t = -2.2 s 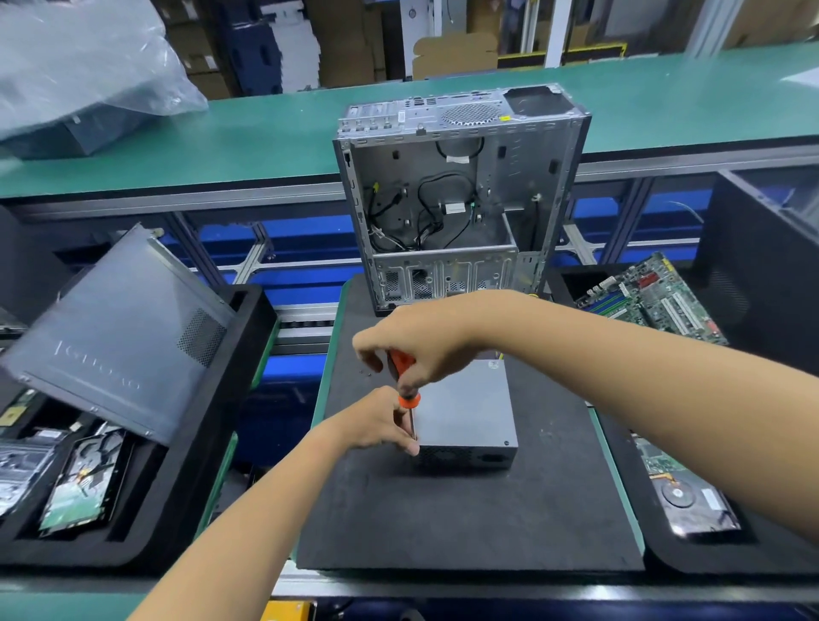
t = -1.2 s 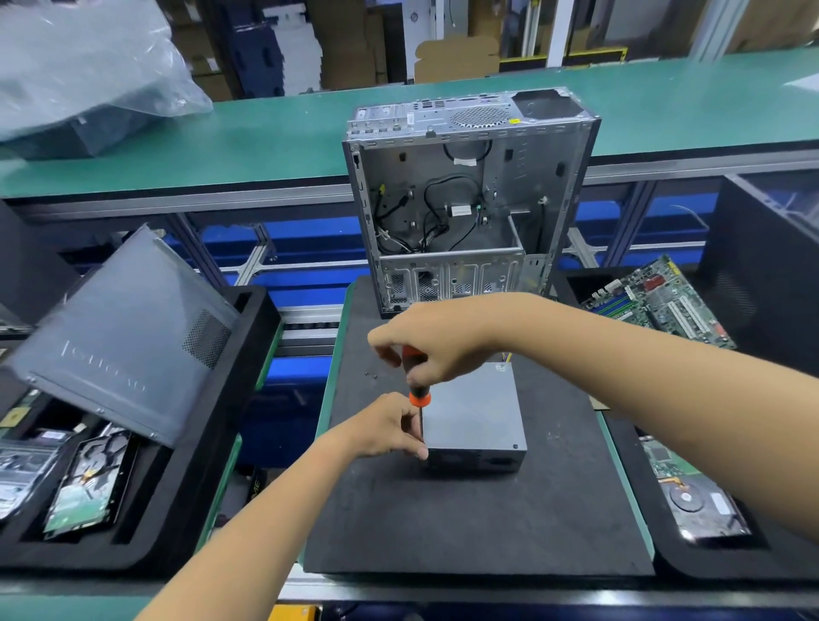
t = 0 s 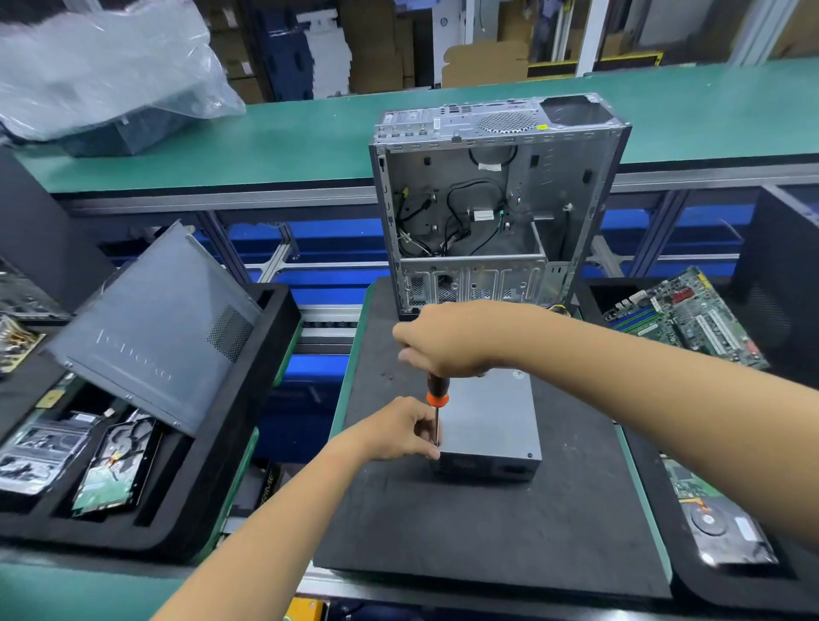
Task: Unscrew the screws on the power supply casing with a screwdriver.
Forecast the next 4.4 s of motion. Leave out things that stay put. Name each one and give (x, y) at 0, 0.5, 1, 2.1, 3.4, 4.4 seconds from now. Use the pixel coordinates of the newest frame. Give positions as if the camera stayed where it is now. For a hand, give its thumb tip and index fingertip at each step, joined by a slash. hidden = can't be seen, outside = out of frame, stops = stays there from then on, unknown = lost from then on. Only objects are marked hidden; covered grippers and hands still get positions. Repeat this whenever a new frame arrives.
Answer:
right hand: (401, 353)/(420, 350) (437, 385)/(410, 374) (428, 382)/(409, 367) (401, 376)/(413, 363) (411, 366)/(423, 364) (438, 384)/(409, 372)

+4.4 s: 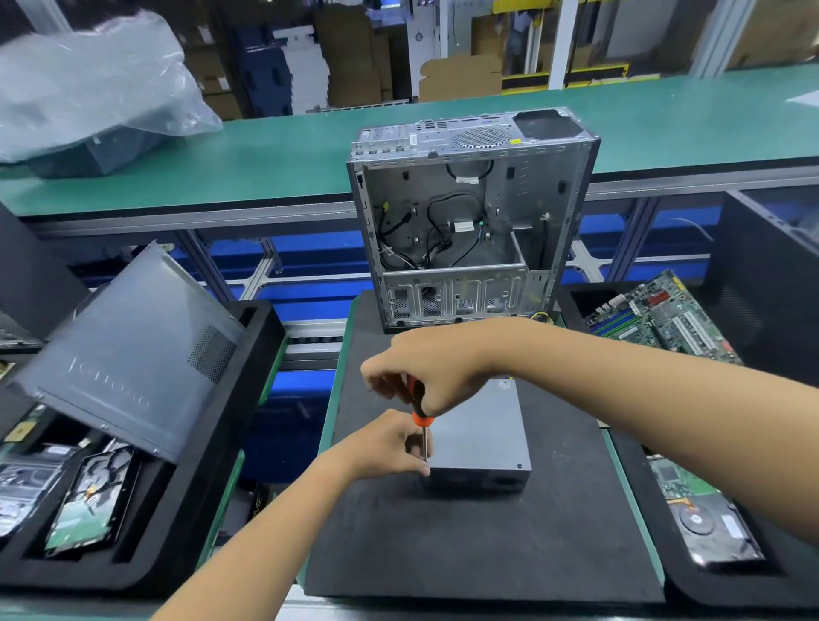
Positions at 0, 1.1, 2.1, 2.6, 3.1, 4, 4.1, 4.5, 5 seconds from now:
orange and black screwdriver: (422, 415) (420, 415) (424, 413) (424, 419) (430, 415) (440, 413) (441, 412) (451, 401) (451, 389)
right hand: (424, 401)/(395, 390) (384, 399)/(400, 381) (389, 383)/(407, 375) (410, 400)/(404, 389) (423, 404)/(415, 388) (422, 382)/(436, 375) (425, 383)/(437, 375) (439, 375)/(449, 364) (444, 366)/(454, 352)

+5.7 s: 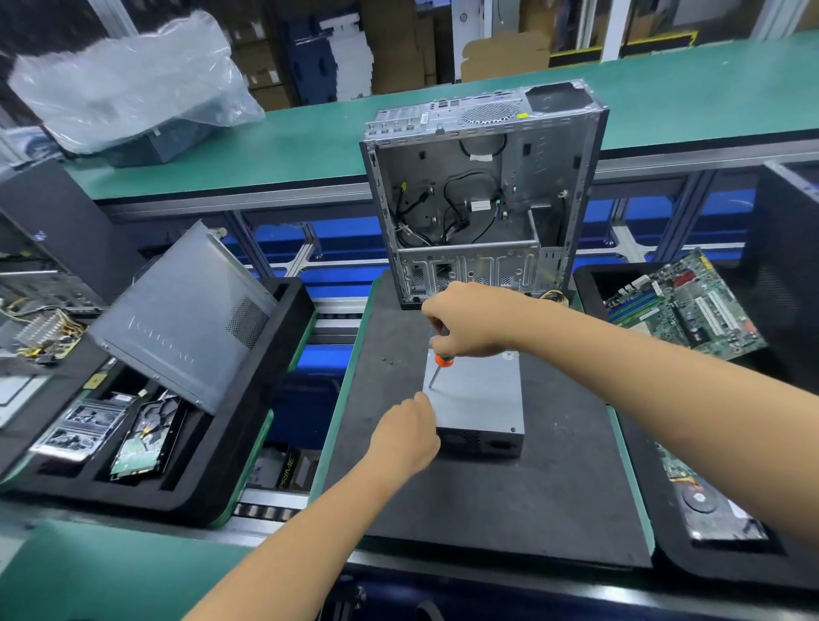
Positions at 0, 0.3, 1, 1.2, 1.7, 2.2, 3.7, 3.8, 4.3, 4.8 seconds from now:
orange and black screwdriver: (444, 360) (447, 361) (406, 331) (400, 324) (399, 314) (408, 312) (517, 367) (521, 370) (530, 378) (513, 384)
left hand: (410, 428)/(420, 419) (412, 415)/(418, 419) (363, 372)/(370, 373) (365, 363)/(373, 364) (372, 352)/(378, 355) (375, 353)/(381, 353) (512, 425)/(512, 425) (512, 426)/(513, 427) (496, 417)/(507, 426) (509, 429)/(511, 429)
right hand: (439, 337)/(449, 329) (442, 342)/(454, 330) (412, 327)/(435, 333) (407, 319)/(428, 328) (403, 308)/(422, 312) (411, 306)/(433, 312) (506, 341)/(523, 341) (509, 345)/(526, 345) (516, 348)/(548, 351) (508, 361)/(517, 356)

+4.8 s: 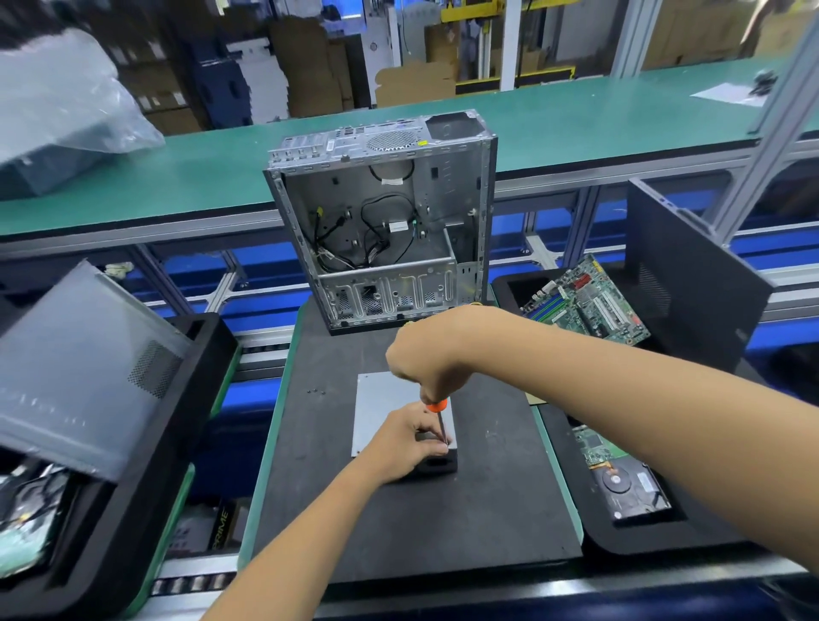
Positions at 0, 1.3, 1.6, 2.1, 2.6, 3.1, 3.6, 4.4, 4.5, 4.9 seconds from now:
left hand: (442, 446)/(443, 446) (448, 448)/(438, 444) (450, 447)/(431, 446) (454, 449)/(435, 444) (457, 449)/(436, 443) stops
right hand: (429, 382)/(437, 375) (431, 371)/(453, 368) (437, 386)/(426, 375) (435, 379)/(423, 366) (425, 380)/(419, 366) (421, 367)/(426, 360) (421, 360)/(429, 352) (408, 360)/(426, 360) (409, 350)/(426, 352) (400, 361)/(436, 360)

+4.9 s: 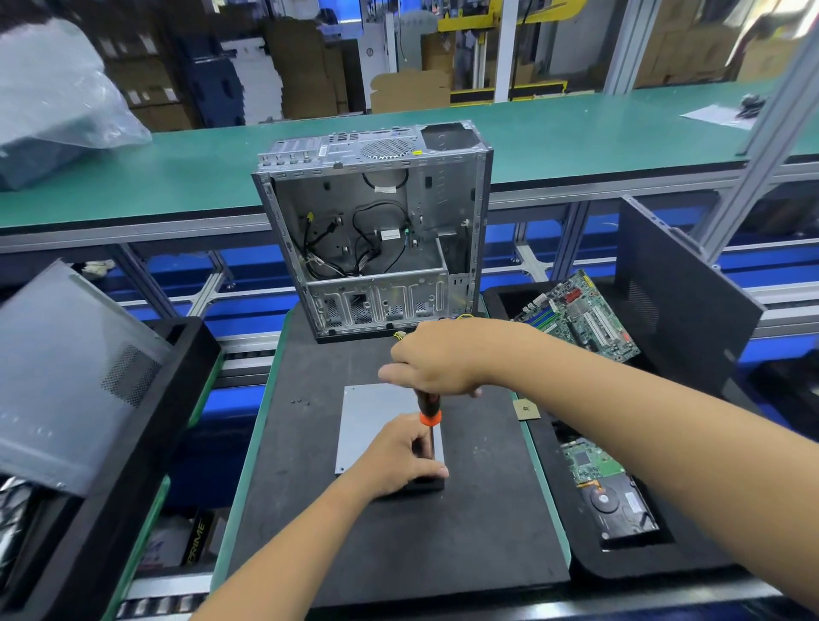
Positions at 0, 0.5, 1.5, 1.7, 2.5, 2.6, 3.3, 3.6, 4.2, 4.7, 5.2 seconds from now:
left hand: (449, 467)/(420, 457) (448, 468)/(419, 457) (422, 458)/(432, 458) (420, 457)/(428, 459) (423, 455)/(430, 455) (420, 453)/(429, 454) (423, 461)/(425, 458) (426, 461)/(432, 453) (431, 463)/(427, 454) (433, 467)/(432, 460) (439, 467)/(430, 463)
right hand: (389, 379)/(426, 378) (399, 368)/(423, 370) (399, 380)/(426, 372) (424, 397)/(407, 384) (408, 384)/(425, 375) (421, 400)/(402, 387) (416, 376)/(433, 383) (426, 405)/(404, 385) (413, 368)/(435, 373) (403, 378)/(431, 378) (422, 391)/(421, 383)

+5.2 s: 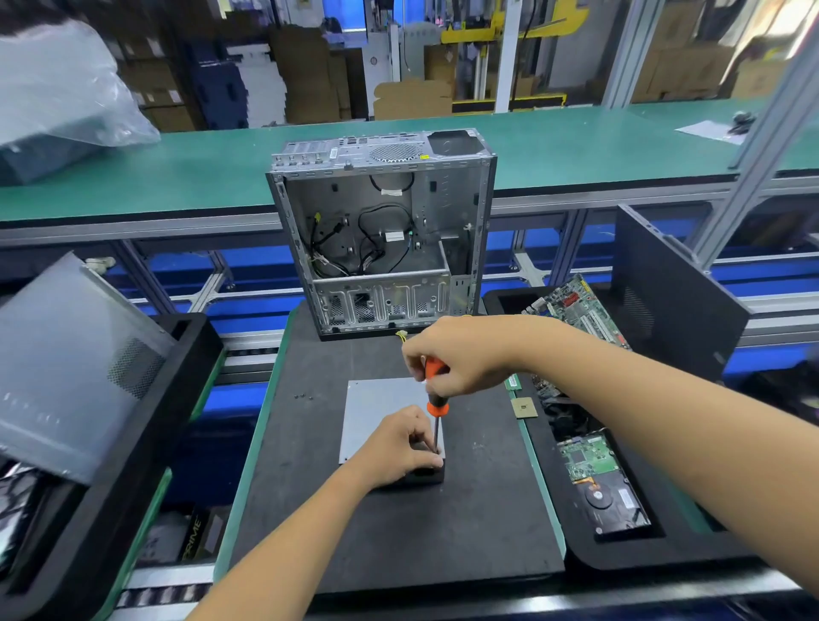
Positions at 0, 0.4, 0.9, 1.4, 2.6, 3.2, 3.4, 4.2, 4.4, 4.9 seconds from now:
orange and black screwdriver: (438, 405) (443, 400) (439, 403) (443, 405) (440, 405) (443, 404) (450, 411) (387, 369) (359, 361) (330, 343)
small casing screw: hidden hidden hidden hidden hidden hidden hidden (330, 394) (301, 387) hidden
left hand: (440, 458)/(433, 453) (442, 460)/(429, 452) (444, 458)/(425, 451) (437, 460)/(436, 454) (444, 461)/(430, 450) (450, 458)/(427, 456) (447, 456)/(428, 455) (330, 404)/(322, 400) (294, 396)/(298, 391) (279, 398)/(284, 397)
right hand: (428, 380)/(427, 373) (425, 373)/(438, 368) (408, 365)/(432, 363) (406, 367)/(435, 361) (438, 388)/(427, 377) (438, 391)/(430, 375) (452, 400)/(456, 385) (401, 362)/(411, 359) (375, 352)/(379, 353) (340, 337)/(351, 340)

